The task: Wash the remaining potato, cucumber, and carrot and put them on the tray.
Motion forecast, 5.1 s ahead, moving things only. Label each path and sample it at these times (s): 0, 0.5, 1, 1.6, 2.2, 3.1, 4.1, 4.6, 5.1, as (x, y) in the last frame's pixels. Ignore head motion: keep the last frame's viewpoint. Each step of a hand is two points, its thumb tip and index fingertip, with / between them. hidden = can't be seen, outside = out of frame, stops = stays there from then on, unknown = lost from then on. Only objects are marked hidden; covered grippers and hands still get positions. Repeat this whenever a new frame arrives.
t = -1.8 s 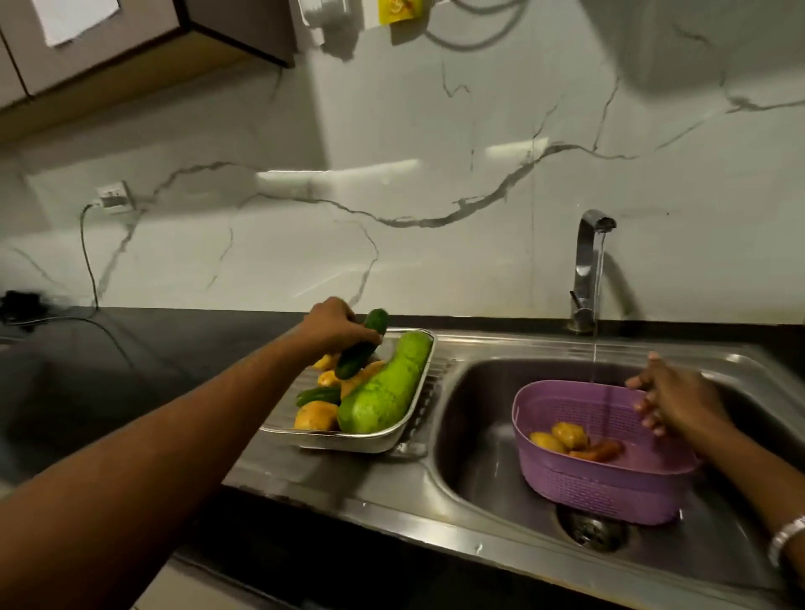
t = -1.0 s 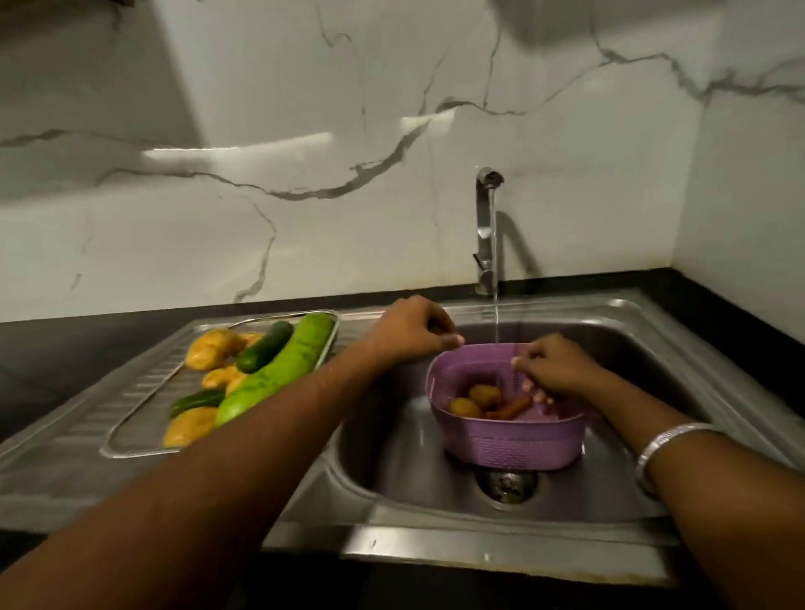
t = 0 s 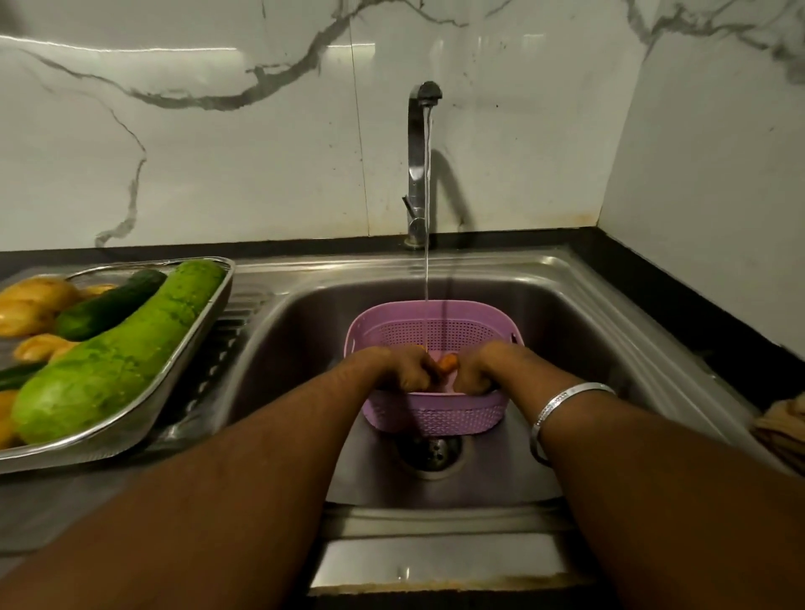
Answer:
small yellow potato: (425, 328) (434, 311) (427, 299) (423, 294) (427, 307) (430, 319) (431, 298) (441, 295) (436, 293)
left hand: (424, 392)/(439, 385) (414, 292)/(438, 301) (443, 320)/(437, 287) (443, 315)/(435, 291) (442, 328)/(434, 300) (445, 346)/(437, 314) (439, 325)/(435, 282) (440, 281)/(444, 284) (428, 274)/(433, 291)
right hand: (461, 392)/(453, 378) (426, 305)/(423, 315) (428, 286)/(419, 297) (423, 289)/(415, 291) (426, 290)/(419, 296) (420, 304)/(429, 314) (437, 278)/(428, 275) (451, 285)/(435, 284) (441, 274)/(423, 276)

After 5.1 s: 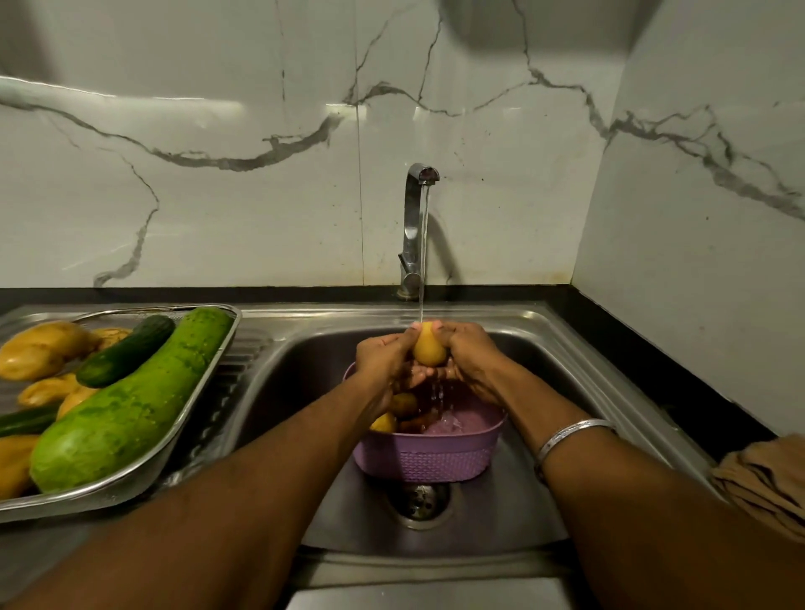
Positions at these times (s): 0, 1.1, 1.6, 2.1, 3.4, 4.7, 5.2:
left hand: (422, 326)/(426, 342) (429, 343)/(433, 339) (418, 320)/(419, 344) (427, 348)/(431, 329) (434, 352)/(413, 343) (441, 359)/(417, 345) (434, 365)/(410, 348)

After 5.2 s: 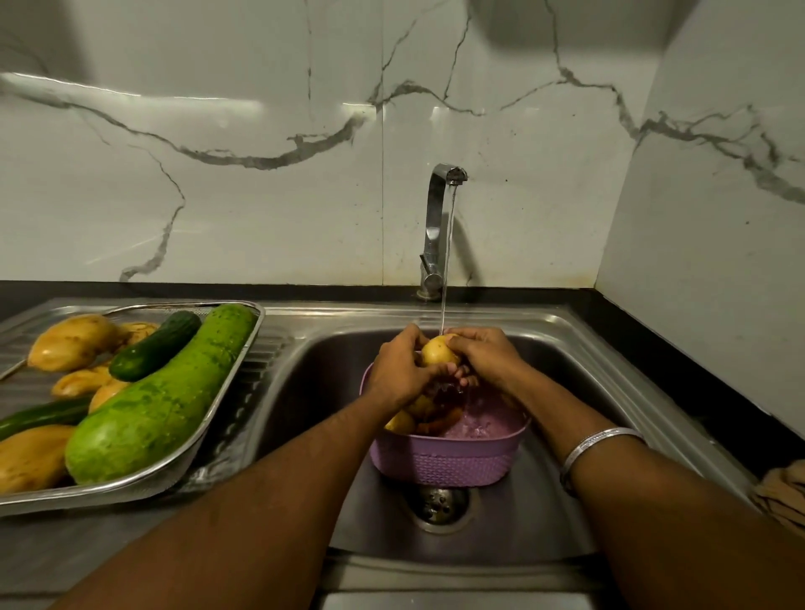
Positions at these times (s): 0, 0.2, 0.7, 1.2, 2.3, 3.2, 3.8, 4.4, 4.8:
small yellow potato: (439, 353) (443, 350) (443, 358) (441, 355) (443, 352) (441, 354) (443, 343) stops
left hand: (455, 368)/(431, 350) (462, 365)/(436, 348) (456, 374)/(437, 348) (448, 377)/(433, 351) (454, 378)/(428, 352) (454, 361)/(432, 365) (429, 327)/(439, 343) (435, 328)/(442, 340) (442, 322)/(448, 334)
right hand: (448, 337)/(439, 337) (446, 321)/(447, 334) (441, 331)/(443, 344) (439, 335)/(441, 343) (446, 321)/(444, 336) (452, 328)/(441, 340) (444, 317)/(440, 334) (455, 312)/(449, 326) (461, 321)/(448, 352)

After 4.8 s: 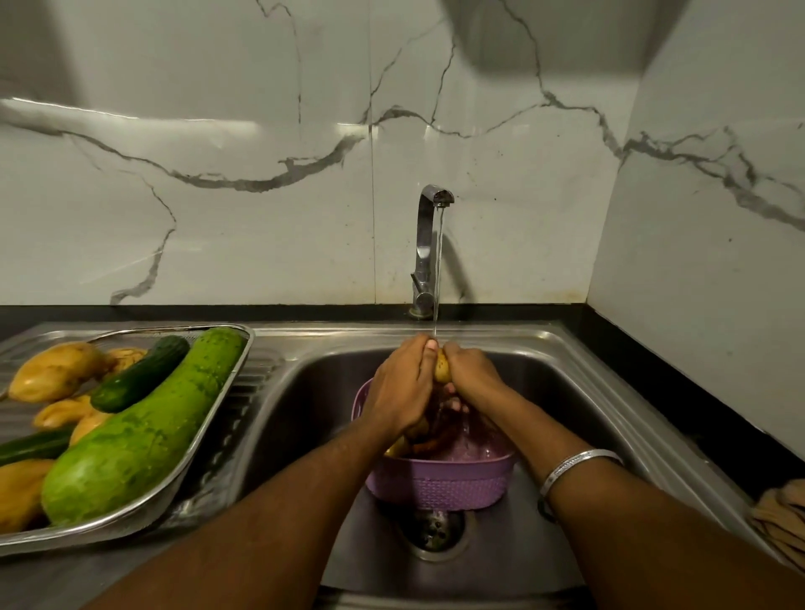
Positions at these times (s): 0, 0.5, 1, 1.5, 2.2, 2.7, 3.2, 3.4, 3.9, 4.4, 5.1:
left hand: (433, 342)/(440, 353) (421, 359)/(431, 386) (438, 333)/(429, 360) (414, 350)/(431, 374) (438, 344)/(436, 341) (439, 364)/(449, 354) (443, 349)/(442, 356) (435, 362)/(445, 355) (444, 344)/(439, 355) (431, 355)/(438, 354) (428, 353)/(435, 355)
right hand: (453, 340)/(440, 371) (449, 339)/(452, 367) (444, 352)/(432, 383) (450, 345)/(442, 371) (449, 335)/(433, 336) (450, 345)/(438, 343) (442, 347)/(432, 347) (451, 346)/(439, 345) (440, 347)/(432, 343) (442, 347)/(434, 343) (443, 350)/(438, 342)

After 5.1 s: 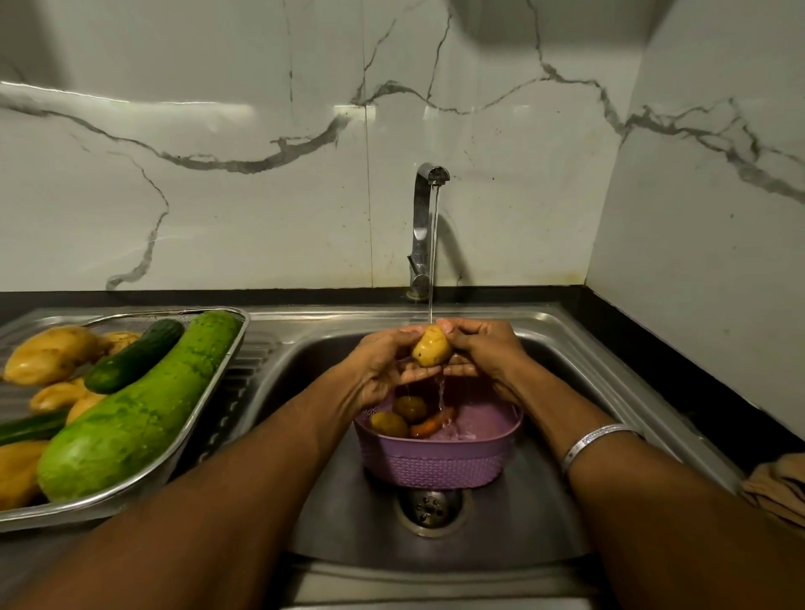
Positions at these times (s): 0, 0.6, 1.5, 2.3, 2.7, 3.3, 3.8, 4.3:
left hand: (424, 335)/(432, 336) (423, 336)/(432, 342) (412, 328)/(425, 334) (404, 328)/(419, 336) (420, 331)/(429, 354) (405, 329)/(422, 354) (395, 332)/(415, 352) (400, 333)/(423, 351)
right hand: (440, 332)/(435, 324) (427, 332)/(426, 331) (425, 325)/(430, 339) (427, 333)/(429, 338) (435, 331)/(436, 336) (424, 335)/(424, 331) (423, 336)/(420, 327) (419, 339)/(420, 324)

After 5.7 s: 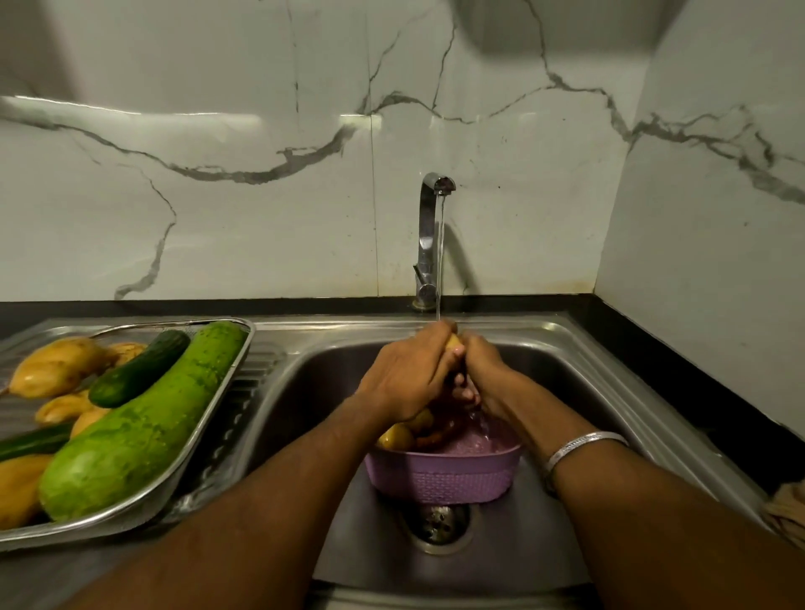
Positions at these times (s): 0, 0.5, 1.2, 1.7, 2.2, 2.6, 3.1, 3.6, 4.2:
small yellow potato: (453, 345) hidden hidden (469, 303) (459, 394) (432, 360) (161, 326) (69, 352) hidden
round yellow potato: (417, 420) (417, 420) (417, 420) (417, 420) (417, 420) (417, 420) (417, 420) (417, 420) (436, 411)
left hand: (460, 346)/(458, 338) (435, 337)/(448, 361) (460, 323)/(459, 311) (456, 297)/(461, 303) (454, 351)/(449, 368) (436, 355)/(430, 344) (172, 321)/(192, 309) (105, 355)/(119, 335) (340, 281)/(343, 272)
right hand: (461, 334)/(444, 364) (443, 328)/(447, 360) (476, 305)/(460, 335) (502, 274)/(476, 306) (460, 350)/(463, 372) (451, 363)/(447, 400) (401, 471)/(406, 421) (387, 439)/(402, 415) (434, 383)/(436, 423)

